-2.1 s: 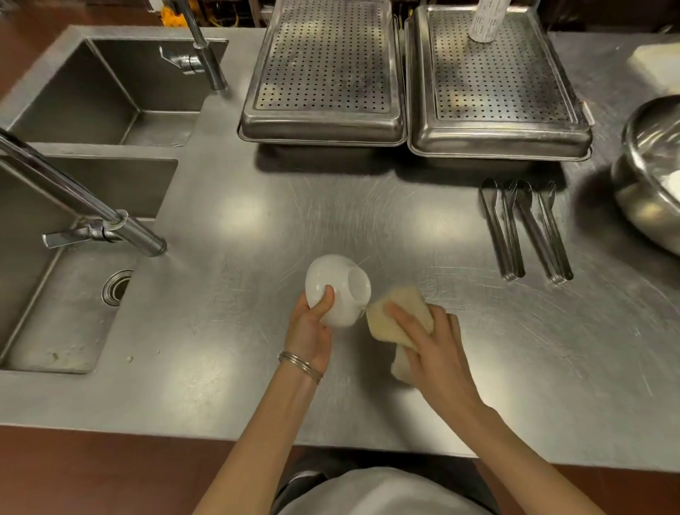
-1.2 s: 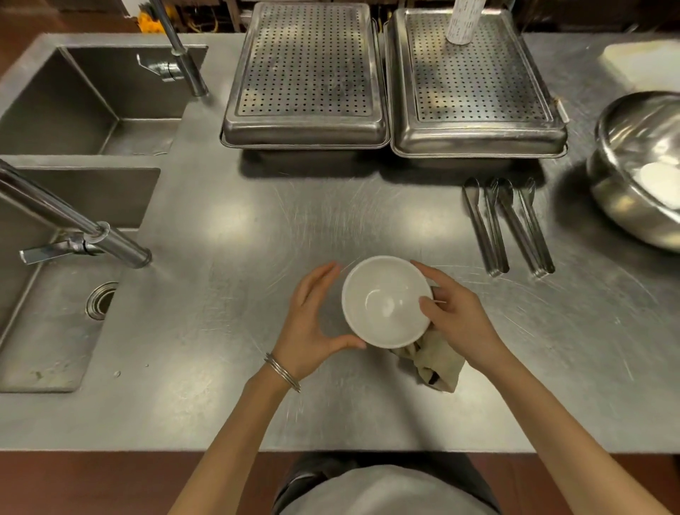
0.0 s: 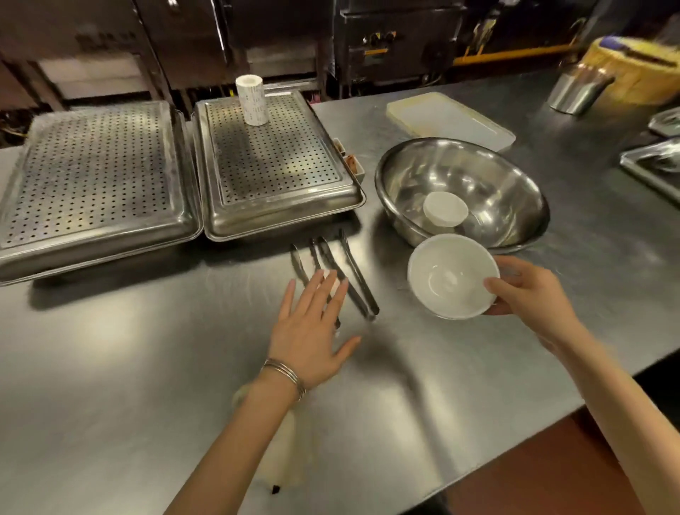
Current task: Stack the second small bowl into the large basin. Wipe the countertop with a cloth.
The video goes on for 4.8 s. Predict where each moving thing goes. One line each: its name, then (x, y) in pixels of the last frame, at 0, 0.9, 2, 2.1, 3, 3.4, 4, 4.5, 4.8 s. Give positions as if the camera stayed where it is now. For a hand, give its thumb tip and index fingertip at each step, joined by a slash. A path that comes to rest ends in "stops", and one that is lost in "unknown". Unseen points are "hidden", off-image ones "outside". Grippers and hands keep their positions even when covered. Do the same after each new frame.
small white bowl: (454, 276) (442, 205) (457, 201) (457, 201) hidden hidden hidden hidden hidden
beige cloth: (274, 437) (274, 437) (274, 437) (274, 437) (268, 441) (235, 422) (199, 393) (184, 433) (125, 459)
left hand: (358, 333)/(340, 283) (452, 238)/(421, 225) (390, 342)/(362, 324) (363, 380)/(334, 360) outside/(214, 500) outside outside outside outside
right hand: (487, 283)/(477, 262) (466, 198)/(458, 192) (449, 262)/(435, 241) (427, 297)/(410, 276) (274, 466)/(266, 448) (230, 439)/(233, 423) (199, 401)/(190, 372) (186, 438)/(178, 433) (130, 471)/(120, 461)

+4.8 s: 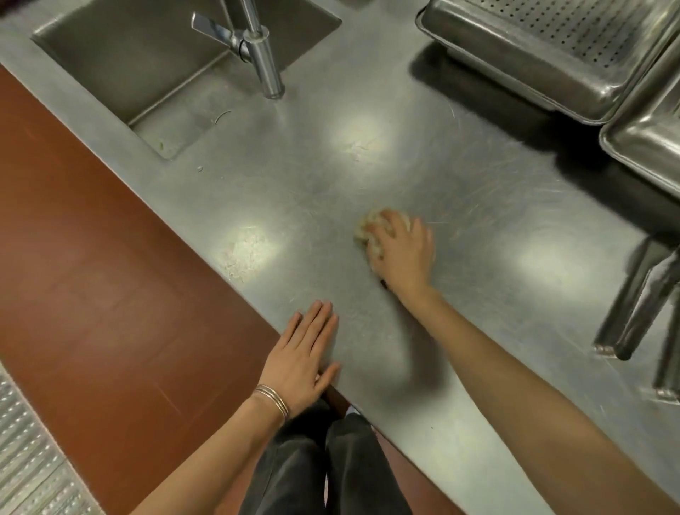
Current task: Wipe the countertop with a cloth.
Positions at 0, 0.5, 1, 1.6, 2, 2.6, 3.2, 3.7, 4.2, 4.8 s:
beige cloth: (380, 236) (353, 213) (380, 231) (383, 305) (364, 373) (423, 387) (439, 403) (369, 319) (260, 247) (218, 187)
left hand: (339, 358)/(332, 314) (276, 286)/(253, 251) (257, 269)/(256, 235) (276, 297)/(275, 253) (305, 307)/(310, 266) (330, 331)/(340, 288) (289, 327)/(291, 282) (242, 294)/(247, 254) (198, 246)/(211, 216) (146, 227)/(172, 202)
right hand: (374, 246)/(374, 232) (344, 224)/(346, 208) (365, 234)/(373, 222) (369, 305)/(376, 295) (351, 381)/(350, 362) (415, 401)/(425, 372) (433, 414)/(437, 392) (356, 334)/(365, 310) (251, 267)/(249, 236) (211, 195)/(216, 161)

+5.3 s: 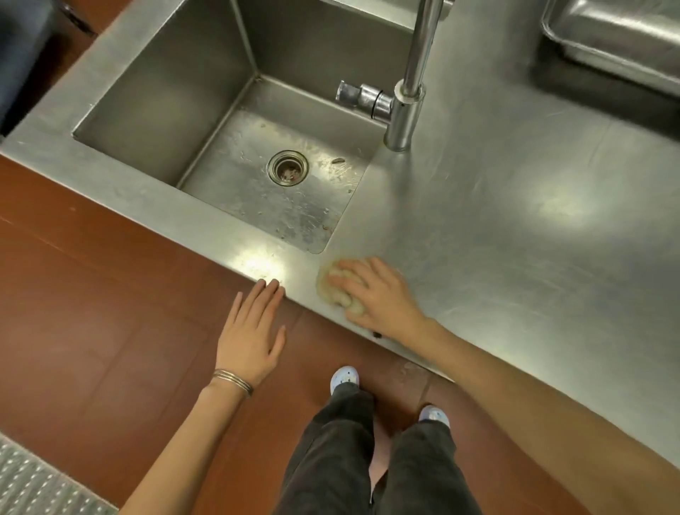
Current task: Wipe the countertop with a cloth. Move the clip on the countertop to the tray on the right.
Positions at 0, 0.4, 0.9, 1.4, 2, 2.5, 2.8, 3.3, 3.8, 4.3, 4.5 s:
beige cloth: (341, 289) (329, 299) (375, 311) (456, 262) (564, 361) outside outside stops
left hand: (282, 324)/(280, 289) (280, 321)/(282, 288) (349, 307)/(347, 270) (428, 286)/(418, 245) (528, 291)/(523, 254) (576, 292)/(567, 260) (628, 279)/(610, 247) outside outside outside outside
right hand: (348, 307)/(332, 278) (336, 315)/(319, 286) (379, 321)/(365, 296) (453, 281)/(446, 253) (568, 366)/(559, 351) (673, 221)/outside outside outside outside outside outside

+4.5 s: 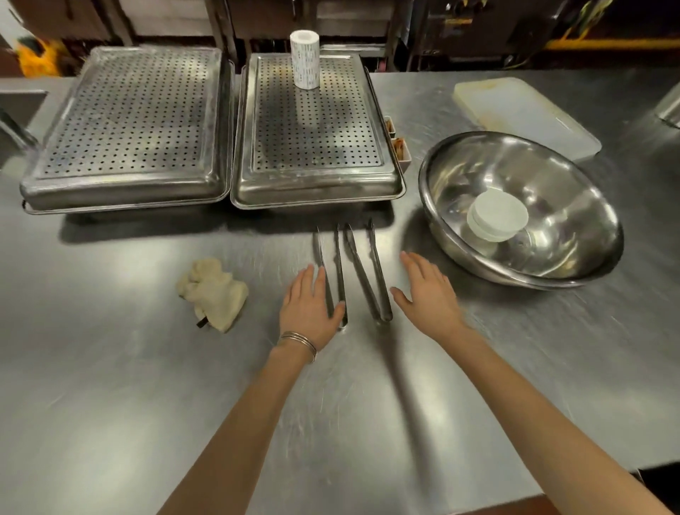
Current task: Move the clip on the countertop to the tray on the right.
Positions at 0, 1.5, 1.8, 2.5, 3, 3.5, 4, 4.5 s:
steel tongs: (331, 276) (418, 311) (552, 373) outside outside outside outside outside
steel tongs: (370, 273) (523, 354) outside outside outside outside outside outside
left hand: (342, 297)/(318, 261) (394, 356)/(394, 313) (525, 425)/(531, 372) outside outside outside outside outside
right hand: (393, 286)/(405, 251) (514, 409)/(539, 371) outside outside outside outside outside outside

